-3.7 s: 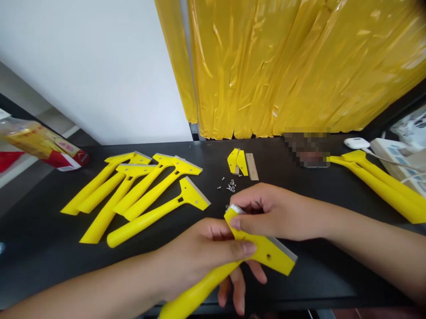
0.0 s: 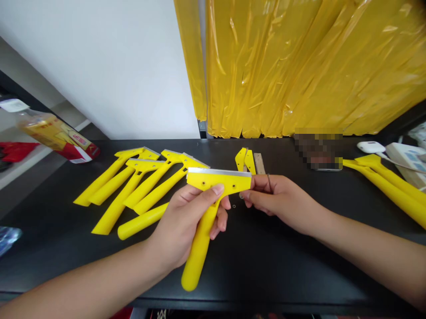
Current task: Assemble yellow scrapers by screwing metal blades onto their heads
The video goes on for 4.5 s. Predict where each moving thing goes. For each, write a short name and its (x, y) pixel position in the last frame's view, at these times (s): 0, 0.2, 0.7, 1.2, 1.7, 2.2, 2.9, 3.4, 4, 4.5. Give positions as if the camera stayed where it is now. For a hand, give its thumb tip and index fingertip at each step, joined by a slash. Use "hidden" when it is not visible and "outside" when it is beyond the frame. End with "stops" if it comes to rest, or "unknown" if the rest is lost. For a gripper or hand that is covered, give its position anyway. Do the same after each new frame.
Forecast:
small screwdriver with purple and red handle: (270, 184) (274, 193) (272, 201) (266, 203) (266, 205) (267, 204) (269, 204) (267, 202) (273, 182) (280, 180)
left hand: (224, 182)/(228, 203) (231, 190)/(234, 205) (228, 183)/(231, 198) (230, 186)/(234, 199) (232, 191)/(237, 204) (231, 186)/(233, 201) (231, 190)/(233, 202) (232, 188)/(236, 200) stops
right hand: (241, 199)/(245, 206) (244, 185)/(251, 196) (252, 181)/(257, 199) (243, 197)/(242, 197) (244, 191)/(244, 196) (254, 180)/(251, 194) (247, 191)/(246, 201) (249, 191)/(245, 194) (250, 189)/(241, 186) (247, 189)/(239, 171)

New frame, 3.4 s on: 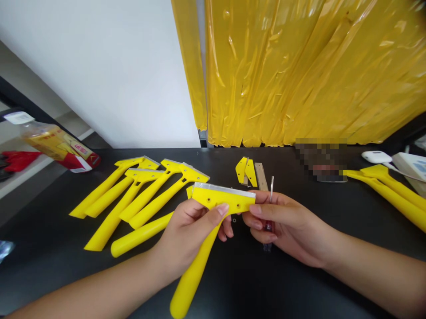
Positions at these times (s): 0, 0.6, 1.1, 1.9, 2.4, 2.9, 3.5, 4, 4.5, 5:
yellow scraper with metal blade: (210, 233) (210, 233) (212, 233) (211, 231) (195, 215) (195, 211) stops
small screwdriver with purple and red handle: (269, 222) (275, 198) (282, 197) (275, 195) (262, 188) (255, 174) (253, 182) (263, 185) (255, 185) (254, 185)
left hand: (231, 204)/(235, 217) (232, 205)/(233, 219) (233, 202)/(234, 217) (230, 201)/(235, 210) (212, 185)/(216, 197) (212, 180)/(213, 193) stops
right hand: (249, 209)/(245, 210) (250, 206)/(241, 202) (247, 205)/(239, 186) (243, 203)/(243, 196) (249, 197)/(241, 195) (264, 186)/(255, 187) (261, 213)/(242, 176) (259, 184)/(252, 185) (252, 184)/(258, 183) (250, 185)/(255, 184)

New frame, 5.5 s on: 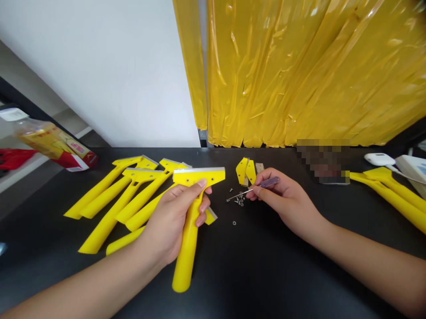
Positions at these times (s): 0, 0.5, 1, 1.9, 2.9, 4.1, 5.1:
yellow scraper with metal blade: (192, 213) (196, 219) (205, 226) (203, 230) (203, 232) (205, 235) (205, 235)
small screwdriver with purple and red handle: (256, 187) (280, 190) (280, 188) (275, 192) (275, 209) (271, 208) (267, 209)
small silver screw: (228, 200) (229, 200) (230, 195) (230, 200) (232, 201) (236, 208) (235, 208)
left hand: (210, 183)/(211, 194) (213, 187)/(214, 200) (224, 198)/(223, 210) (225, 199)/(223, 206) (227, 199)/(224, 218) (231, 204)/(226, 224) (232, 204)/(223, 224)
right hand: (252, 187)/(256, 186) (273, 193)/(277, 189) (272, 192)/(276, 187) (269, 197)/(273, 192) (269, 221)/(270, 217) (276, 215)/(272, 216) (269, 225)/(266, 219)

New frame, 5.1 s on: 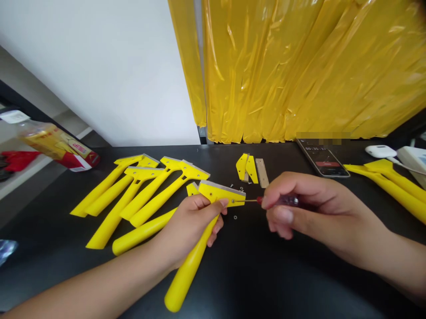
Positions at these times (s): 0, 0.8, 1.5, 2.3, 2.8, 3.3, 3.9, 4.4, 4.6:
yellow scraper with metal blade: (206, 229) (206, 230) (206, 231) (204, 227) (204, 221) (205, 213) (226, 246) (227, 248) (229, 250)
small screwdriver with purple and red handle: (265, 201) (267, 210) (256, 203) (259, 200) (275, 185) (290, 197) (278, 196) (266, 196) (264, 196)
small silver screw: (234, 200) (233, 201) (233, 202) (228, 195) (226, 190) (230, 182) (267, 237) (267, 238) (269, 241)
left hand: (232, 199)/(223, 218) (231, 200)/(221, 221) (231, 201)/(223, 220) (228, 195)/(221, 212) (210, 183)/(223, 200) (212, 179)/(216, 185) (232, 200)/(253, 244) (248, 224)/(257, 241) (250, 225)/(253, 240)
right hand: (268, 216)/(265, 211) (270, 221)/(277, 215) (270, 210)/(256, 207) (262, 206)/(271, 214) (275, 183)/(274, 197) (250, 224)/(235, 221) (245, 216)/(247, 226) (250, 204)/(247, 214) (249, 210)/(245, 217)

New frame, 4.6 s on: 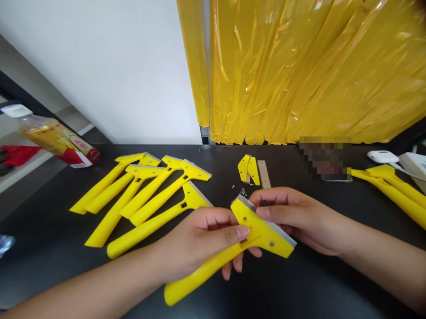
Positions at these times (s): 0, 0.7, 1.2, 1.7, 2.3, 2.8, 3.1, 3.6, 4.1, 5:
yellow scraper with metal blade: (230, 252) (224, 245) (210, 213) (210, 212) (209, 214) (211, 212) (211, 214) (210, 215) (215, 222) (218, 227)
small screwdriver with purple and red handle: (267, 198) (262, 197) (274, 179) (270, 181) (270, 181) (270, 178) (270, 179) (272, 177) (274, 186) (280, 213)
small silver screw: (272, 244) (263, 230) (238, 186) (237, 186) (237, 188) (237, 187) (238, 188) (238, 189) (244, 198) (248, 207)
left hand: (253, 227)/(255, 242) (241, 211)/(241, 218) (217, 186)/(213, 185) (218, 185)/(214, 186) (217, 185)/(215, 189) (217, 185)/(215, 186) (218, 186)/(216, 188) (217, 187)/(215, 188) (225, 194)/(221, 197) (235, 201)/(230, 205)
right hand: (252, 211)/(247, 218) (243, 209)/(254, 217) (275, 173)/(270, 179) (265, 182)/(261, 183) (265, 183)/(264, 184) (265, 181)/(265, 180) (266, 180)/(266, 180) (269, 176)/(267, 178) unknown

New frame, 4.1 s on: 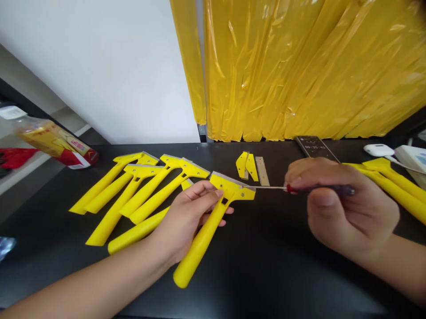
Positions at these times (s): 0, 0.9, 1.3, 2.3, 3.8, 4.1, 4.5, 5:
yellow scraper with metal blade: (214, 218) (217, 223) (217, 226) (214, 224) stops
small screwdriver with purple and red handle: (271, 181) (276, 206) (277, 208) (267, 197) (259, 202) (267, 204) (262, 198) (261, 201)
small silver screw: (242, 194) (246, 203) (247, 206) (243, 201) (242, 202) (242, 203) (241, 201) (240, 199)
left hand: (224, 190)/(220, 193) (233, 197)/(228, 201) (238, 202)/(230, 204) (235, 197)/(229, 202) (234, 198)/(227, 202) (233, 197)/(228, 201) (233, 195)/(225, 200) (232, 194)/(224, 198)

